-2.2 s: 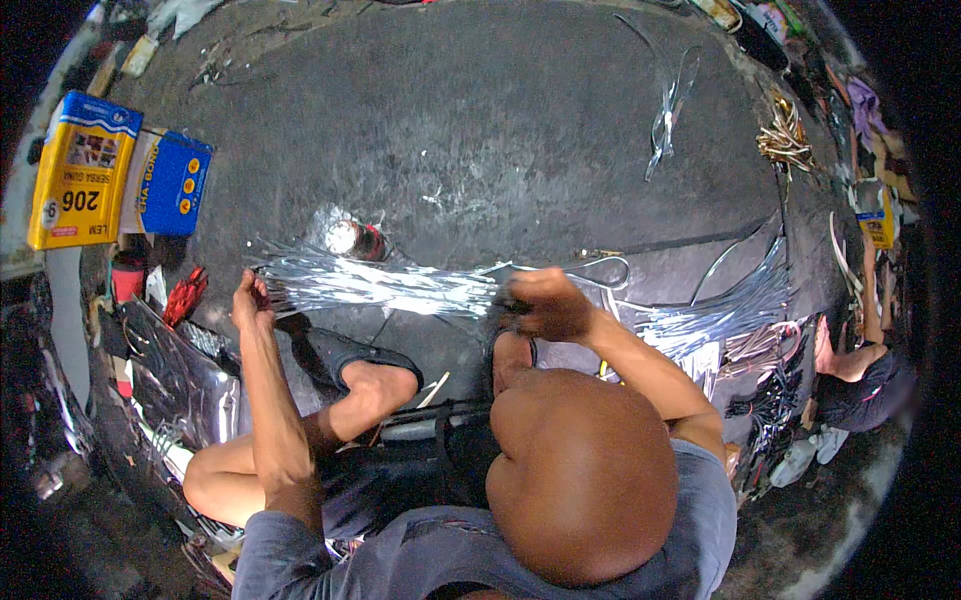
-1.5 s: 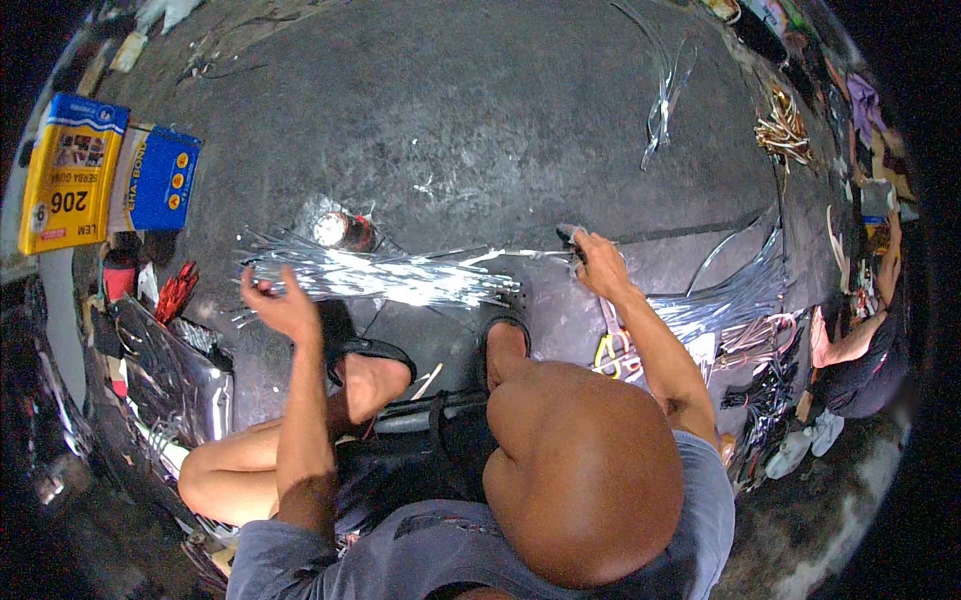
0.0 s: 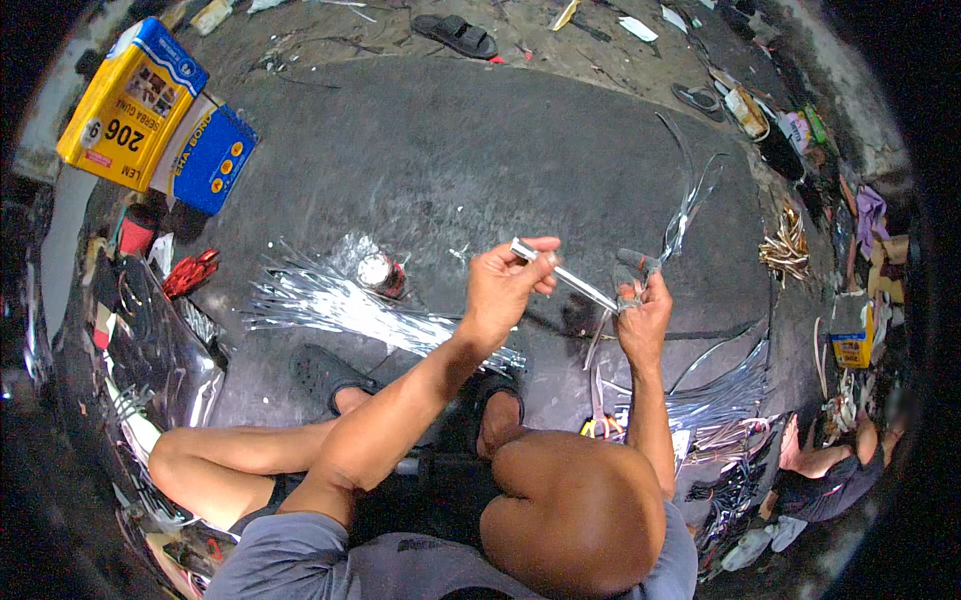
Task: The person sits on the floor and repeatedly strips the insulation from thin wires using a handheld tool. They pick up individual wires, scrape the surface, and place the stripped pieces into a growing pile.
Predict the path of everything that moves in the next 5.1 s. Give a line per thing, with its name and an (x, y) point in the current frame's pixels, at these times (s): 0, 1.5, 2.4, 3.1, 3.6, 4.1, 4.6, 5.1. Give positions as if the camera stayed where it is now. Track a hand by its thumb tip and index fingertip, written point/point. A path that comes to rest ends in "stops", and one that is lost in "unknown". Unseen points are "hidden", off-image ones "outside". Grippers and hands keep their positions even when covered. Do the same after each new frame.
thin silver strip: (574, 280) (401, 295) hidden hidden hidden hidden hidden hidden
small bunch of silver strips: (683, 214) (683, 214) (683, 214) (620, 222) (559, 300) (570, 307) (636, 310) (607, 298)
thin silver strip: hidden hidden hidden hidden hidden hidden (542, 261) (415, 235)
left hand: (555, 261)/(556, 245) (339, 256)/(340, 252) (262, 301)/(264, 311) (413, 271)/(414, 255) (527, 309)/(530, 304) (546, 297)/(546, 290) (490, 251)/(485, 238) (543, 240)/(521, 189)
right hand: (619, 285)/(628, 257) (470, 346)/(472, 325) (552, 369)/(559, 362) (598, 249)/(609, 249) (594, 301)/(594, 280) (594, 287)/(613, 256) (711, 300)/(697, 304) (662, 250)/(667, 242)

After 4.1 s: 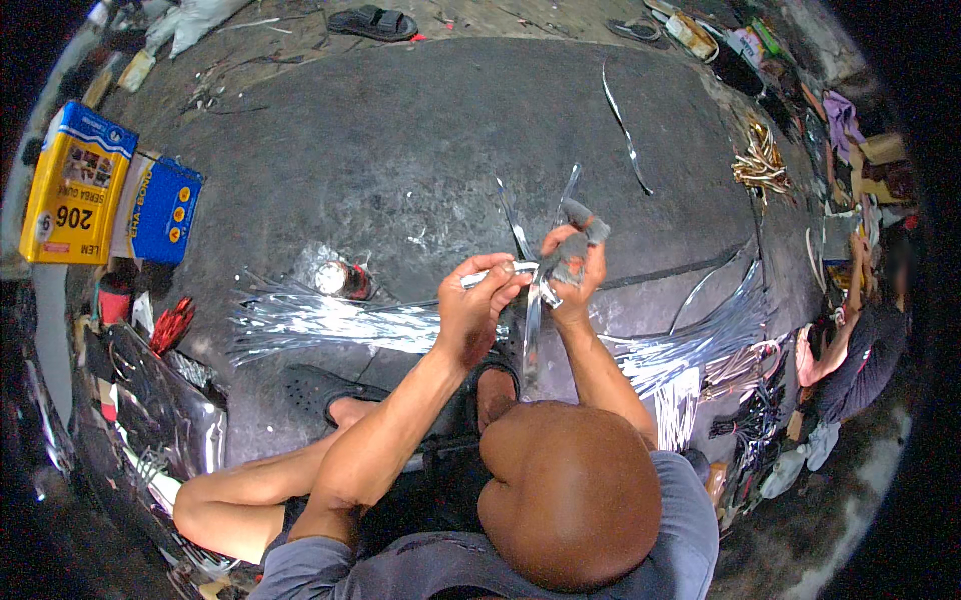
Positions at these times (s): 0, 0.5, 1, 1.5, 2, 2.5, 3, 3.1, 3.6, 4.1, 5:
small bunch of silver strips: (530, 271) (607, 259) (572, 253) (550, 262) (577, 252) (557, 235) (519, 272) (532, 266) (539, 266) (501, 272) (461, 285)
thin silver strip: hidden (489, 230) (339, 244) stops
thin silver strip: hidden hidden hidden hidden hidden hidden hidden (571, 230) (598, 295) stops
left hand: (506, 265)/(507, 259) (440, 232)/(433, 220) (487, 209)/(451, 162) (514, 264)/(525, 253) (525, 198)/(500, 145) (550, 273)/(545, 238) (524, 251)/(535, 272) (532, 261)/(543, 283) (543, 248)/(551, 248) (460, 239)/(464, 233) (446, 263)/(448, 254)
right hand: (553, 244)/(568, 208) (686, 233)/(672, 239) (621, 189)/(625, 180) (591, 197)/(592, 199) (614, 186)/(615, 191) (592, 187)/(579, 194) (574, 227)/(590, 210) (594, 219)/(609, 206) (541, 277)/(522, 253) (557, 282)/(561, 254) (462, 300)/(475, 269)

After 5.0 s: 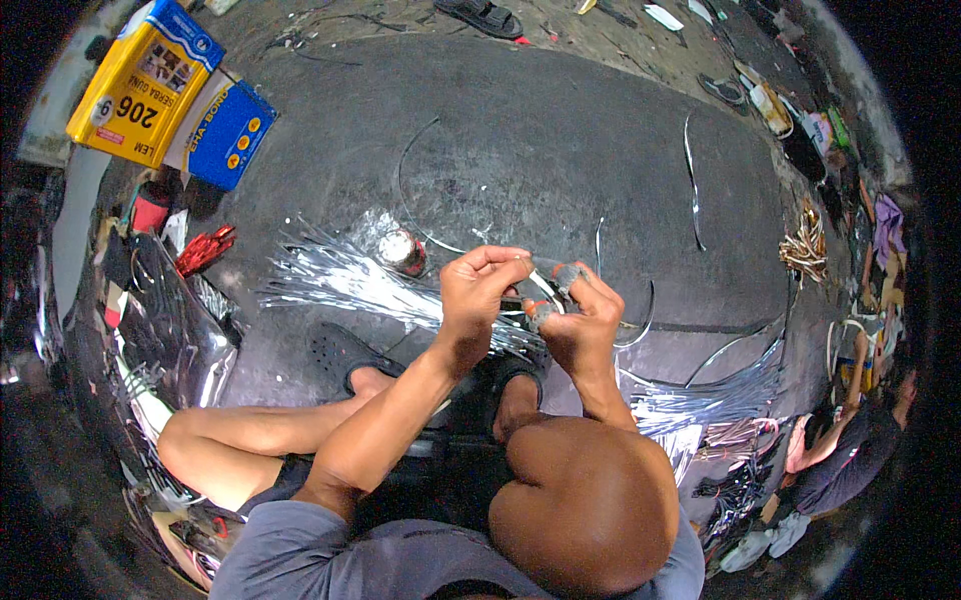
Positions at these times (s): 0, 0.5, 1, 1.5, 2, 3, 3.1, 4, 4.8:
small bunch of silver strips: (544, 286) (528, 288) (415, 285) hidden hidden hidden hidden hidden hidden
thin silver strip: (410, 219) (410, 219) (410, 219) (410, 219) (418, 229) (525, 283) (525, 285) (414, 307) hidden
thin silver strip: (628, 339) (628, 339) (628, 339) (628, 339) (628, 339) (628, 339) (628, 339) (628, 339) (543, 278)
left hand: (522, 262)/(524, 255) (505, 256)/(509, 251) (307, 201)/(310, 203) (262, 248)/(260, 257) (493, 268)/(499, 253) (515, 268)/(515, 257) (506, 267)/(505, 257) (299, 260)/(301, 268) (532, 255)/(528, 248)
right hand: (528, 302)/(550, 276) (525, 295)/(547, 280) (522, 360)/(514, 335) (520, 384)/(518, 369) (539, 355)/(541, 322) (533, 300)/(555, 286) (527, 304)/(550, 292) (558, 364)/(568, 355) (551, 280)/(554, 255)

